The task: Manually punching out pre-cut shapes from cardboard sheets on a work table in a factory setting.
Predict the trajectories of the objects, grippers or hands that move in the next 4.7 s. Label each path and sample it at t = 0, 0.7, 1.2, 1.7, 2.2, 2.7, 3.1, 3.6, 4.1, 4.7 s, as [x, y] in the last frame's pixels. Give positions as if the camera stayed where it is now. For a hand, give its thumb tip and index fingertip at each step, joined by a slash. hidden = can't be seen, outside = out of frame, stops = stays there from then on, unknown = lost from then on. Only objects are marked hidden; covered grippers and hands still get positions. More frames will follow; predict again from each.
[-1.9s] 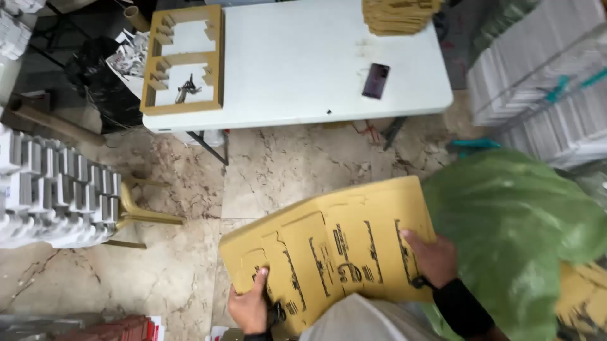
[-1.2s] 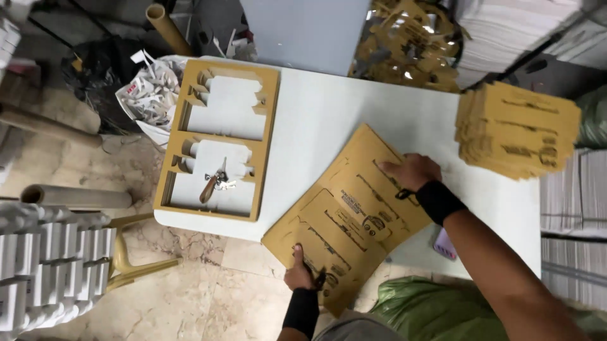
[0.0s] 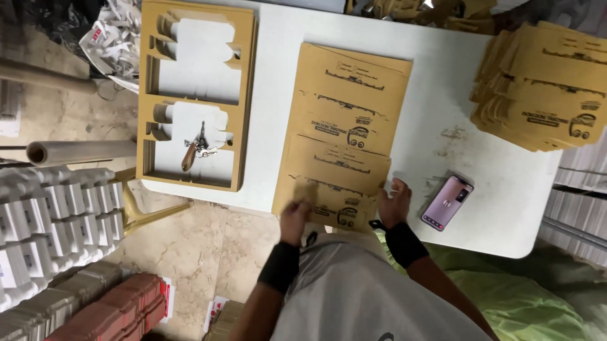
bundle of die-cut brown box blanks: [336, 185] [332, 185] [333, 159] [339, 99] [335, 88] [325, 100] [330, 148] [332, 170] [324, 172] [330, 181]
left hand: [310, 202]/[309, 202] [314, 158]/[295, 145] [311, 125]/[300, 117] [317, 76]/[295, 62] [315, 66]/[290, 65] [295, 102]/[279, 91] [292, 143]/[265, 118] [295, 162]/[283, 140] [295, 163]/[280, 145] [319, 174]/[321, 147]
right hand: [382, 190]/[394, 181] [370, 175]/[386, 179] [375, 153]/[393, 157] [374, 98]/[392, 97] [364, 90]/[379, 86] [367, 105]/[383, 99] [385, 164]/[386, 161] [371, 184]/[400, 174] [365, 181]/[375, 168] [365, 185]/[369, 177]

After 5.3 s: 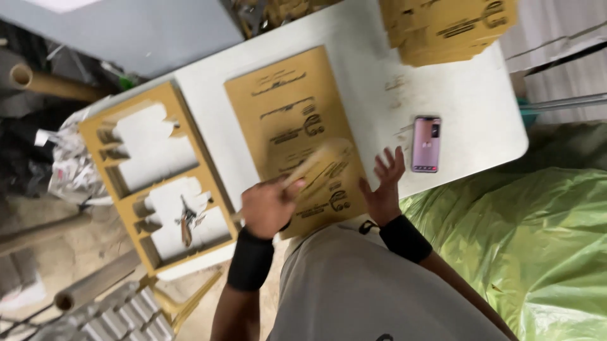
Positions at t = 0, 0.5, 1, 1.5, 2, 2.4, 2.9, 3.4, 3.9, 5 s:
bundle of die-cut brown box blanks: [318, 170] [376, 147] outside outside [456, 11] stops
left hand: [302, 183]/[291, 190] [327, 120]/[314, 119] [283, 210]/[261, 211] [289, 224]/[272, 223] [292, 228]/[277, 220] [282, 227]/[275, 222] [279, 222]/[271, 220] [279, 223]/[274, 221] [285, 221]/[278, 222] [284, 210]/[277, 209]
right hand: [359, 181]/[400, 149] [408, 164]/[411, 141] [499, 13]/[504, 3] [483, 25]/[475, 47] [380, 213]/[383, 193] [362, 205]/[374, 189] [365, 204]/[374, 191] [369, 199]/[376, 193] [368, 200]/[375, 194] [381, 175]/[375, 181]

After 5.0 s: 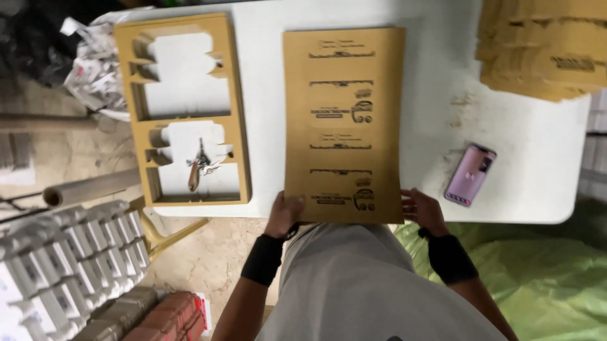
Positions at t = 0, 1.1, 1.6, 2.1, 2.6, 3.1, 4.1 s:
stack of printed brown cardboard sheets: [342, 127] [344, 121] [345, 120] [343, 128] [344, 116] [343, 111] [344, 107]
left hand: [307, 193]/[298, 187] [301, 191]/[300, 187] [299, 185]/[297, 179] [304, 156]/[285, 134] [300, 68]/[288, 81] [305, 71]/[287, 79] [307, 75]/[286, 79]
right hand: [411, 189]/[401, 192] [396, 197]/[402, 188] [403, 187]/[404, 173] [402, 143]/[412, 134] [405, 42]/[417, 36] [339, 75]/[343, 68] [334, 77]/[344, 71]

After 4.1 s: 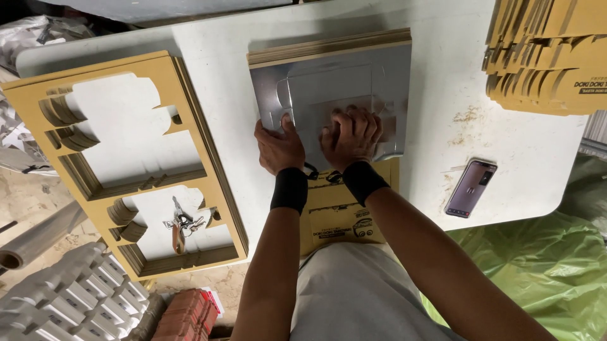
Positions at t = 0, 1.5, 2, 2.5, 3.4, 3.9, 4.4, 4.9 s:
stack of printed brown cardboard sheets: [334, 142] [339, 156] [337, 153] [342, 175] stops
left hand: [288, 119]/[262, 123] [286, 119]/[263, 124] [284, 120]/[260, 123] [279, 207]/[265, 188] [307, 277]/[285, 243] [303, 265]/[285, 240] [304, 268]/[286, 243] [305, 269]/[287, 245]
right hand: [324, 128]/[335, 118] [391, 113]/[399, 112] [388, 112]/[404, 104] [433, 176]/[425, 164] [387, 269]/[392, 232] [385, 258]/[386, 230] stops

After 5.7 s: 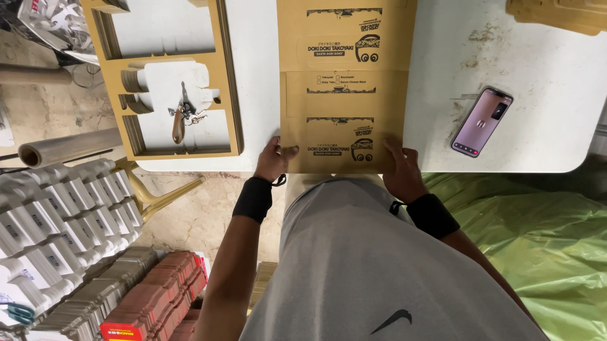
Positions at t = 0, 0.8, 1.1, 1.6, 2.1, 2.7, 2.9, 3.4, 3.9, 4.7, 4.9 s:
stack of printed brown cardboard sheets: [344, 71] [339, 58] [337, 57] [337, 56] [340, 55] [336, 57] [336, 58] [334, 60] [333, 59] stops
left hand: [297, 148]/[287, 143] [294, 101]/[281, 105] [300, 101]/[284, 108] [295, 98]/[285, 103] [299, 71]/[281, 80] [294, 76]/[283, 81] [293, 78]/[282, 83] [293, 86]/[279, 84] [293, 85]/[282, 84] [293, 85]/[281, 84] [301, 87]/[286, 93]
right hand: [389, 174]/[386, 141] [384, 148]/[390, 132] [309, 120]/[312, 117] [296, 95]/[308, 107] [299, 86]/[322, 98] [299, 76]/[310, 101] [297, 78]/[309, 103] [297, 79]/[310, 105] [295, 81]/[308, 103] [295, 70]/[317, 90] [294, 78]/[314, 97]

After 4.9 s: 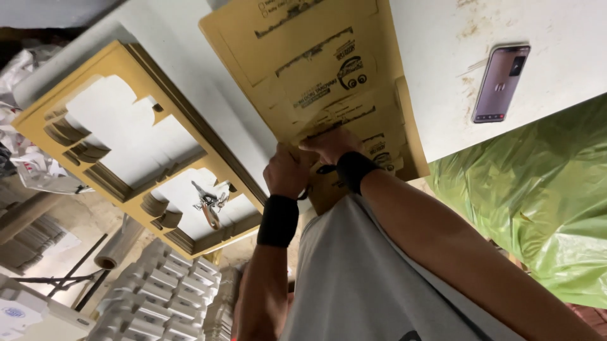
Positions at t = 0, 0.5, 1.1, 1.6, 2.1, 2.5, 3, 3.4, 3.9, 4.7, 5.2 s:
left hand: [304, 149]/[292, 159] [294, 153]/[285, 152] [292, 151]/[283, 150] [293, 150]/[283, 149] [295, 150]/[282, 151] [295, 150]/[282, 150] [291, 146]/[282, 146] [293, 146]/[282, 146] [291, 145]/[282, 145] [304, 167]/[291, 167] [325, 195]/[300, 182]
right hand: [295, 149]/[322, 156] [310, 156]/[327, 160] [298, 143]/[320, 161] [296, 144]/[324, 161] [299, 142]/[323, 161] [298, 141]/[323, 160] [296, 141]/[322, 160] [298, 143]/[324, 161] [298, 140]/[325, 158] [300, 142]/[325, 157] [322, 154]/[328, 162]

